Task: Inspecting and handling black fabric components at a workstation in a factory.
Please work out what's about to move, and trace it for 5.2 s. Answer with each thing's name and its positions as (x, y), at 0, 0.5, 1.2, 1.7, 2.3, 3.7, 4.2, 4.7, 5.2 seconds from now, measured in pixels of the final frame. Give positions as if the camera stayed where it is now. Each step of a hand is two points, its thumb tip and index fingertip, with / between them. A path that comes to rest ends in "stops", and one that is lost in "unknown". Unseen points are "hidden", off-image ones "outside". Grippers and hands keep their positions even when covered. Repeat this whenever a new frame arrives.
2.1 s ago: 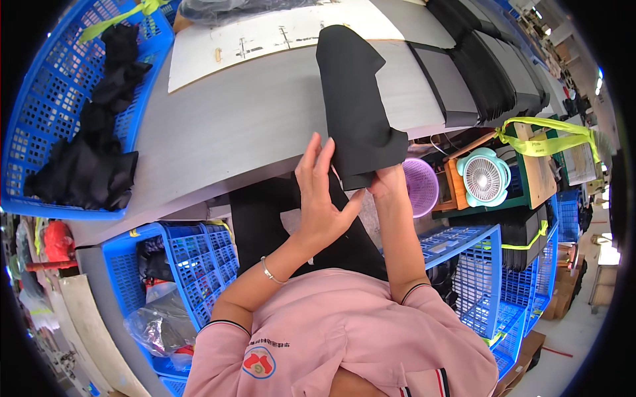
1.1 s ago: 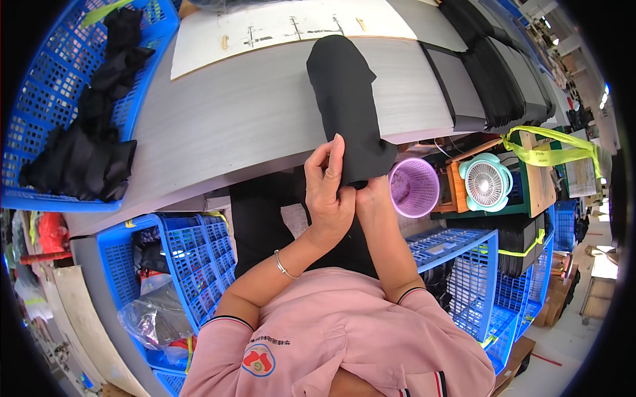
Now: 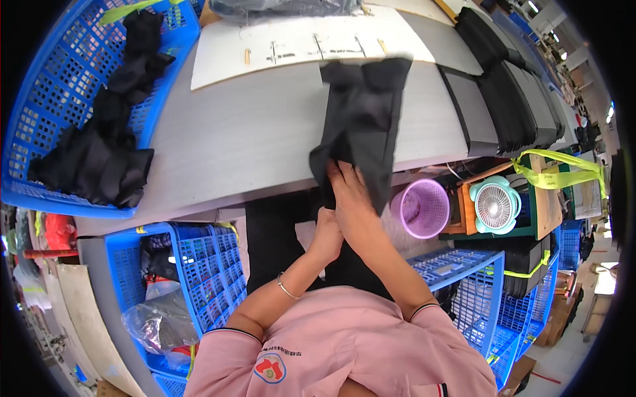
black fabric sleeve with loop: (362, 127) (355, 142) (344, 201) (350, 221) (446, 285) hidden hidden hidden hidden
black fabric sleeve with loop: hidden hidden hidden hidden hidden (181, 66) (360, 144) (406, 196) (422, 227)
left hand: (341, 205)/(346, 200) (322, 199)/(319, 184) (321, 209)/(327, 200) (325, 218)/(327, 202) (385, 242)/(388, 216) (177, 78)/(170, 76) (355, 205)/(372, 200) (393, 279)/(406, 281) (411, 238)/(405, 185)
right hand: (327, 191)/(325, 161) (331, 204)/(333, 192) (411, 215)/(417, 201) (367, 229)/(360, 217) (466, 290)/(467, 287) (369, 212)/(365, 198) (333, 202)/(336, 181) (398, 151)/(402, 135) (412, 150)/(407, 153)

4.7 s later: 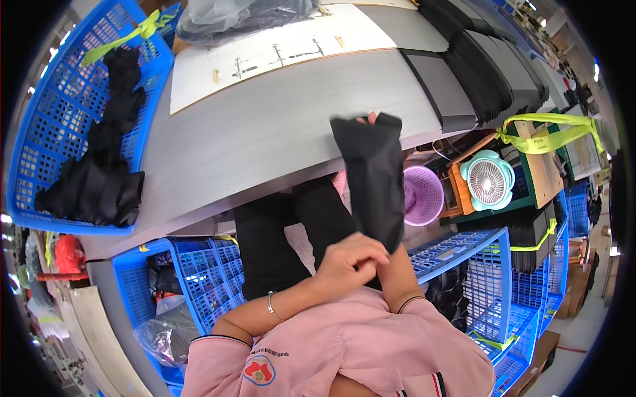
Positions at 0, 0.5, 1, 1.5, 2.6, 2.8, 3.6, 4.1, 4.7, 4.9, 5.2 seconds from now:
black fabric sleeve with loop: (375, 181) (395, 208) (385, 171) (285, 182) (352, 265) (345, 255) (259, 239) (280, 203) (267, 144) (286, 128) (288, 128)
left hand: (374, 265)/(386, 266) (381, 220)/(366, 168) (344, 193)/(349, 192) (251, 118)/(255, 118) (330, 217)/(347, 214) (345, 177)/(352, 174) (244, 167)/(255, 146) (265, 185)/(271, 164) (248, 165)/(252, 149) (256, 186)/(259, 173) (244, 139)/(254, 130)
right hand: (361, 138)/(366, 123) (370, 134)/(366, 138) (371, 123)/(372, 111) (315, 230)/(317, 211) (290, 224)/(291, 218) (283, 253)/(277, 245) (317, 217)/(319, 226) (327, 186)/(333, 160) (328, 120)/(327, 115) (357, 104)/(356, 99) (323, 164)/(313, 157)

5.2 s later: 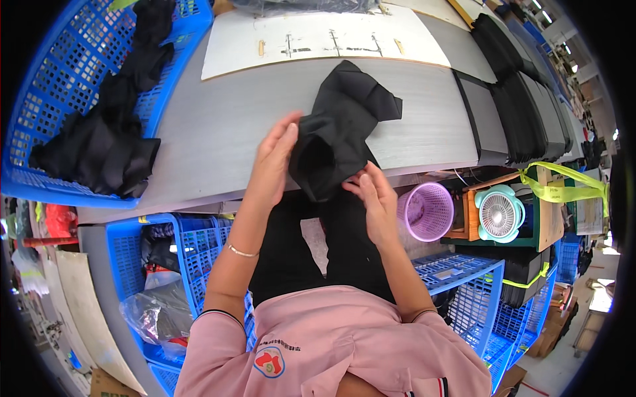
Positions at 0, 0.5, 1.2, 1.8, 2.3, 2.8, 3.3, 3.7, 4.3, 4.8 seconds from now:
black fabric sleeve with loop: (341, 127) (361, 127) (336, 117) (347, 114) (361, 112) (362, 117) (362, 117) (362, 117) (362, 117) (362, 101)
flat dark stiffener panel: (483, 115) (483, 115) (483, 115) (483, 115) (483, 115) (482, 118) (417, 226) (409, 235) (380, 218) (387, 192)
left hand: (292, 128)/(301, 119) (334, 136)/(343, 127) (305, 134)/(303, 110) (322, 152)/(327, 126) (335, 147)/(332, 121) (385, 216)/(388, 189) (397, 221)/(412, 221) (420, 236)/(430, 211) (342, 167)/(334, 149) (333, 145)/(334, 127)
right hand: (369, 173)/(357, 162) (379, 162)/(379, 147) (393, 155)/(407, 141) (387, 157)/(399, 134) (474, 134)/(483, 130) (479, 141)/(479, 140) (404, 263)/(404, 258) (414, 277)/(418, 268) (395, 239)/(395, 215) (396, 207)/(401, 183)

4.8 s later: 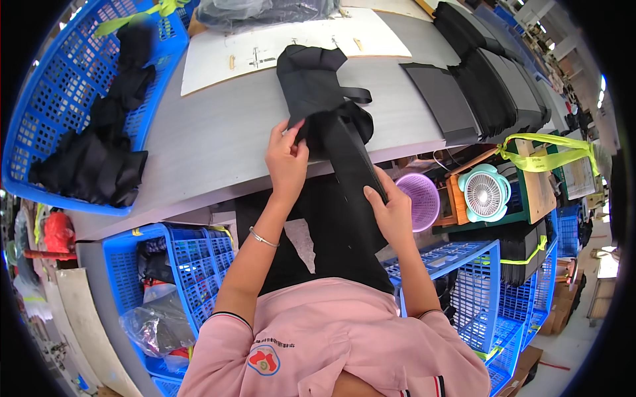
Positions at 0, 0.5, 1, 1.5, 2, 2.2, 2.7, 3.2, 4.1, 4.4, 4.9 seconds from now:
black fabric sleeve with loop: (318, 94) (305, 97) (359, 119) (352, 135) (338, 138) (337, 138) (355, 121) (358, 121) (340, 140) (324, 177) (364, 221)
flat dark stiffener panel: (353, 174) (340, 167) (353, 195) (362, 205) hidden hidden hidden hidden hidden hidden hidden
left hand: (301, 140)/(300, 123) (330, 169)/(351, 159) (329, 215)/(339, 184) (335, 188)/(352, 153) (332, 198)/(340, 160) (327, 198)/(333, 161) (306, 184)/(303, 157) (316, 187)/(323, 179) (302, 203)/(301, 191) (294, 182)/(303, 178) (311, 200)/(326, 202)
right hand: (367, 190)/(370, 167) (335, 183)/(337, 176) (361, 146)/(359, 138) (368, 154)/(362, 144) (356, 149)/(348, 146) (355, 148)/(346, 143) (327, 150)/(335, 135) (322, 179)/(323, 168) (328, 198)/(323, 182) (316, 251)/(316, 244) (380, 216)/(371, 203)

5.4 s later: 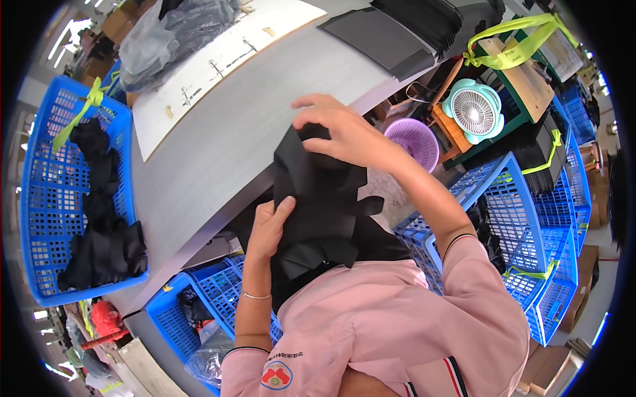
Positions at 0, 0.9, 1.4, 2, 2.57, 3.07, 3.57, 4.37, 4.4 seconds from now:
black fabric sleeve with loop: (318, 198) (283, 184) (281, 179) (279, 180) (351, 212) (510, 268) hidden hidden hidden
left hand: (288, 198)/(298, 197) (233, 219)/(258, 208) (276, 242)/(281, 247) (272, 245)/(274, 249) (298, 225)/(295, 208) (427, 391)/(430, 388) outside (99, 234)/(102, 267) (100, 231)/(101, 261)
right hand: (310, 144)/(300, 127) (286, 122)/(297, 114) (287, 121)/(298, 113) (283, 117)/(295, 113) (398, 214)/(389, 203) (498, 291)/(494, 287) (464, 212)/(467, 204) (407, 172)/(404, 164) (404, 172)/(402, 164)

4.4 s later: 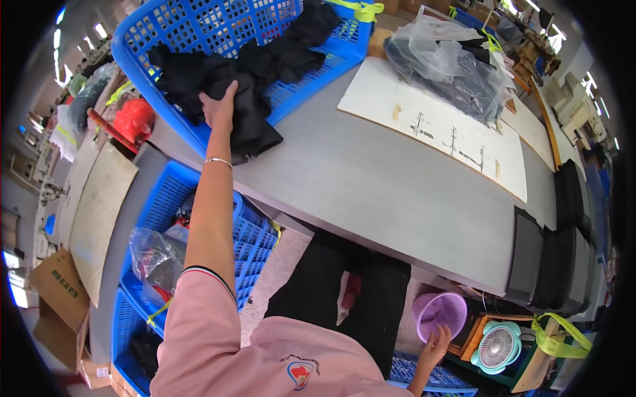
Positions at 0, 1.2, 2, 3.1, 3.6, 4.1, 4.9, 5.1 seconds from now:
black fabric sleeve with loop: hidden (447, 181) (483, 229) (447, 287) (407, 270) (403, 312) (381, 319) (363, 285)
bunch of black fabric sleeves: (227, 99) (386, 163) (419, 157) (426, 170) stops
bunch of black fabric sleeves: (280, 60) (331, 90) (340, 97) stops
left hand: (235, 81)/(198, 93) (329, 103)/(315, 83) (439, 234)/(450, 199) (436, 271)/(439, 276) (430, 212)/(430, 215) (427, 276)/(429, 272) (411, 288)/(421, 281) (420, 240)/(425, 224)
right hand: (433, 334)/(438, 329) (417, 225)/(430, 210) (476, 259)/(483, 252) (441, 273)/(441, 262) (401, 326)/(406, 312) (427, 307)/(428, 293) (350, 294)/(352, 280) (404, 304)/(399, 297)

